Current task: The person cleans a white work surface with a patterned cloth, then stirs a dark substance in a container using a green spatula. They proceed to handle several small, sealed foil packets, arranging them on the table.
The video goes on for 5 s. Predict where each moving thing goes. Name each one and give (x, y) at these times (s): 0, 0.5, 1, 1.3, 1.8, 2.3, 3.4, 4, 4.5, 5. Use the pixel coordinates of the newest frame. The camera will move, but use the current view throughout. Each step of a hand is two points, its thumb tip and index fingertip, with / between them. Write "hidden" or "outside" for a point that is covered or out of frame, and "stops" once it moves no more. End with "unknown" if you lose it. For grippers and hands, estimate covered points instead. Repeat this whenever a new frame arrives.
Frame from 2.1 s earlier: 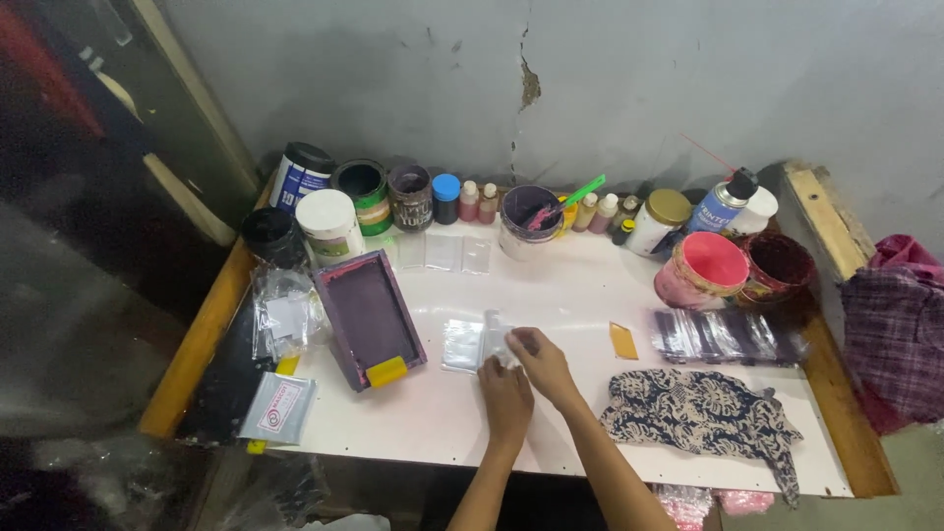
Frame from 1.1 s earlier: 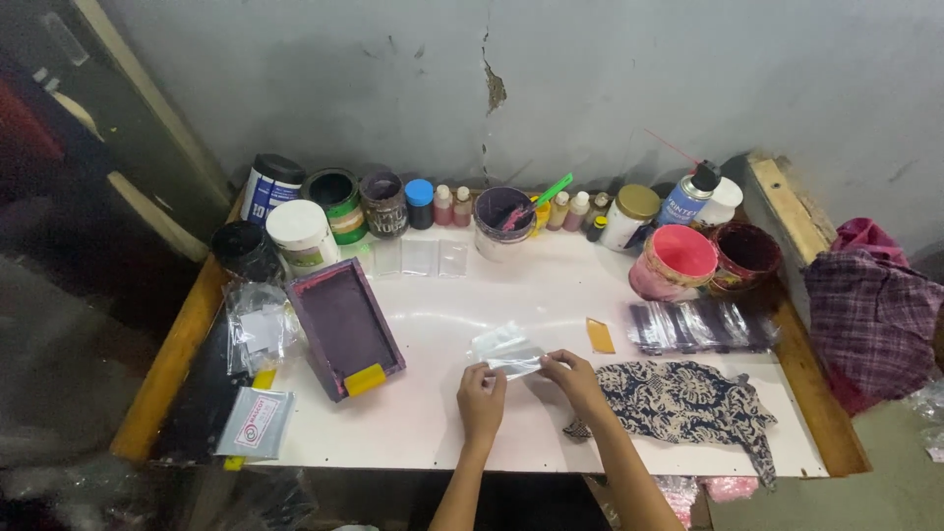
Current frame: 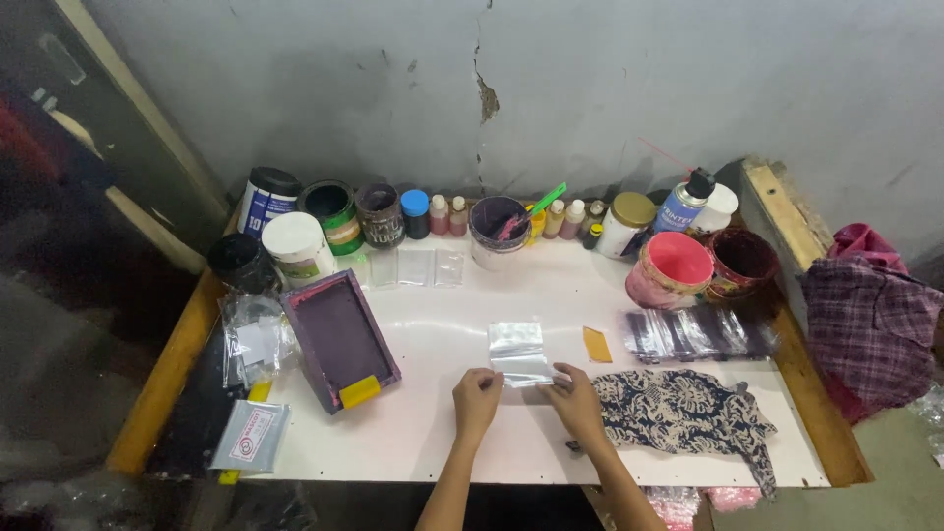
stack of small silvery plastic packets: (518, 354) (521, 361) (522, 365) (522, 368) (526, 364) (526, 371) (526, 372) (508, 384) (380, 428) (259, 418)
left hand: (500, 374)/(499, 378) (498, 375)/(493, 382) (500, 365)/(493, 368) (500, 367)/(496, 366) (498, 365)/(489, 365) (511, 364)/(501, 361) (531, 377)/(509, 360) (491, 387)/(496, 387) (374, 444)/(363, 424) (251, 439)/(225, 421)
right hand: (538, 384)/(552, 364) (537, 401)/(534, 389) (539, 370)/(550, 366) (541, 369)/(550, 366) (548, 372)/(557, 369) (549, 373)/(556, 368) (525, 383)/(529, 373) (512, 380)/(513, 381) (398, 432)/(396, 439) (397, 439)/(393, 440)

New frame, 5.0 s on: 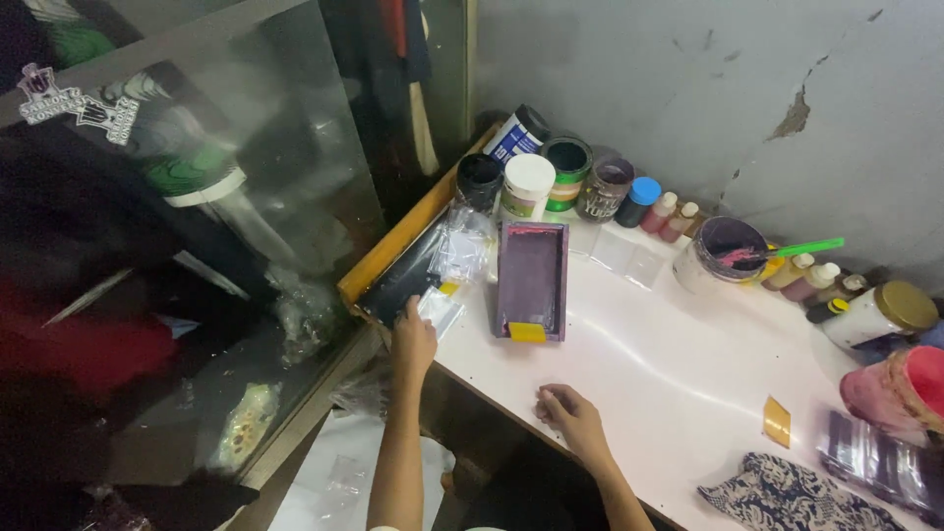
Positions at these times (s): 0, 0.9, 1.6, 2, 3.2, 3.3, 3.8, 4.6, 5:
long clear plastic strip of pouches: (617, 254) (617, 254) (617, 254) (618, 247) (638, 236) (638, 237) (632, 237) (655, 269) (675, 335)
left hand: (428, 323)/(416, 300) (656, 402)/(660, 384) (655, 303)/(646, 286) (638, 278)/(638, 280) (647, 264)/(647, 262) (655, 269)/(652, 267) (649, 257)/(651, 254) (594, 254)/(588, 239) (610, 252)/(605, 233)
right hand: (545, 392)/(537, 390) (670, 396)/(668, 392) (701, 367)/(701, 367) (695, 343)/(696, 346) (638, 284)/(639, 278) (636, 287)/(637, 280) (663, 248)/(654, 254) (705, 310)/(698, 312) (746, 390)/(733, 393)

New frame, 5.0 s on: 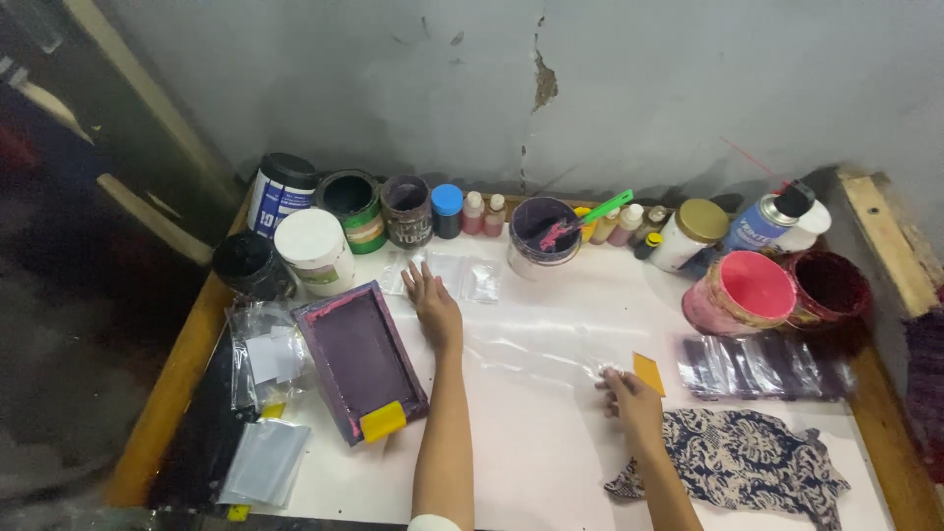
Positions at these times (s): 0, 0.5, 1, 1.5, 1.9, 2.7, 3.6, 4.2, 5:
long clear plastic strip of pouches: (528, 351) (553, 378) (540, 377) (549, 378) (555, 371) (545, 346) (543, 338) (546, 332) (544, 331)
left hand: (439, 280)/(425, 264) (493, 302)/(477, 294) (444, 276)/(449, 276) (445, 278)/(400, 290) (485, 341)/(464, 324) (473, 340)/(462, 322) (483, 347)/(482, 339) (497, 345)/(489, 325) (505, 351)/(503, 337)
right hand: (610, 370)/(601, 375) (617, 398)/(609, 398) (620, 400)/(612, 401) (621, 401)/(613, 403) (627, 394)/(632, 381) (627, 357)/(623, 345) (605, 357)/(604, 347) stops

